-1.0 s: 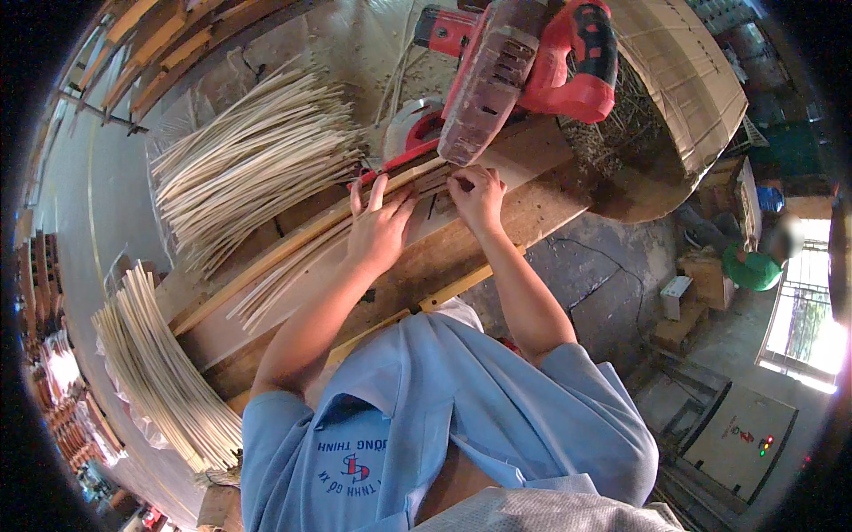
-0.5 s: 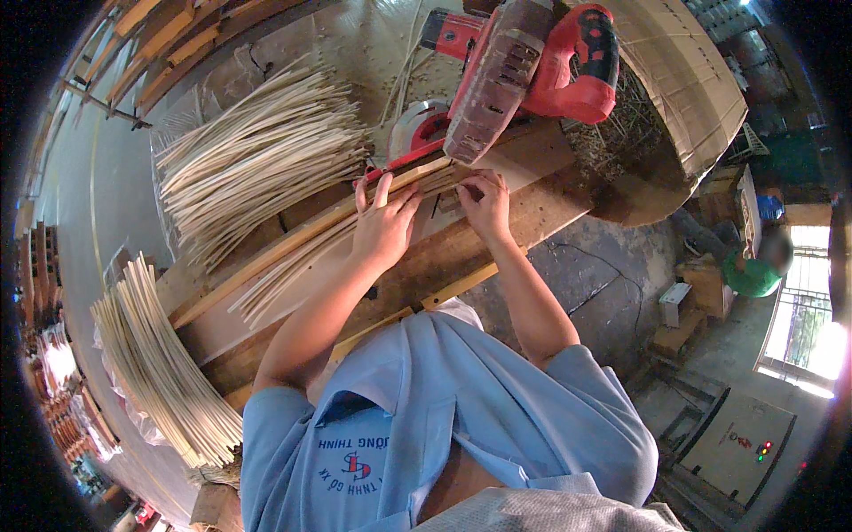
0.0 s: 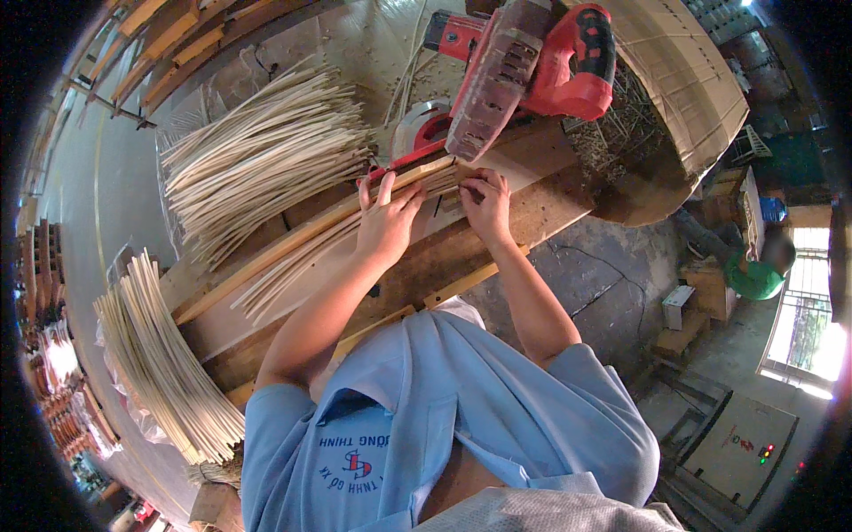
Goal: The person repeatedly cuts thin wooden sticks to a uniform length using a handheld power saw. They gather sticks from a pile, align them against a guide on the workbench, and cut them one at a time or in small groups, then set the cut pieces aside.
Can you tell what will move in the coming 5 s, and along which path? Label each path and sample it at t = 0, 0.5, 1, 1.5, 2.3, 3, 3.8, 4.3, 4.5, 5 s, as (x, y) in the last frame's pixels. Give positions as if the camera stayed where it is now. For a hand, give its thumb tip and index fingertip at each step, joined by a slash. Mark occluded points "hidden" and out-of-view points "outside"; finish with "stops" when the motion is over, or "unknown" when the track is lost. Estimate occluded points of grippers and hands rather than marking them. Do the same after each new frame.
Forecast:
small bunch of thin wooden sticks: (341, 233) (341, 233) (341, 232) (339, 234) (338, 235) (337, 235) (336, 238) (330, 243) (323, 245) (332, 237)
right hand: (462, 190)/(462, 181) (459, 189)/(460, 181) (456, 189)/(457, 180) (454, 189)/(457, 181) (455, 175)/(460, 169) (458, 174)/(460, 164) (445, 210)/(450, 180) (448, 209)/(450, 184) (443, 206)/(448, 184) (515, 163)/(513, 157)

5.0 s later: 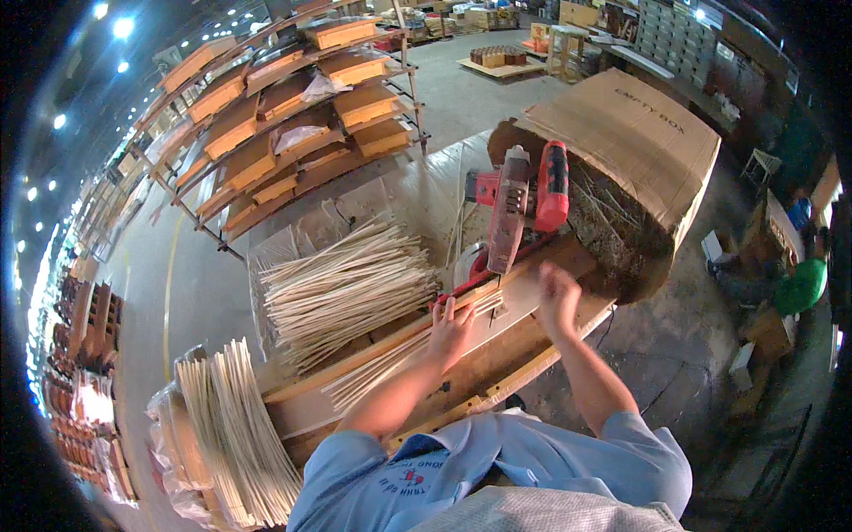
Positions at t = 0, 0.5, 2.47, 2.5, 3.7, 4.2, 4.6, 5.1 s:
small bunch of thin wooden sticks: (407, 351) (399, 350) (400, 356) (399, 357) (406, 349) (400, 357) (389, 359) (364, 333)
red power miter saw: (515, 202) (490, 211) (507, 244) (506, 244) (514, 207) stops
left hand: (462, 327)/(468, 309) (454, 326)/(460, 312) (462, 326)/(468, 312) (462, 326)/(468, 312) (461, 322)/(471, 308) (473, 326)/(475, 313) (445, 339)/(446, 327) (411, 418)/(398, 401)
right hand: (537, 273)/(536, 271) (509, 154)/(518, 143) (524, 272)/(525, 257) (524, 273)/(525, 258) (541, 192)/(563, 168) (487, 313)/(475, 318) (460, 284)/(446, 294) (447, 283)/(431, 286)

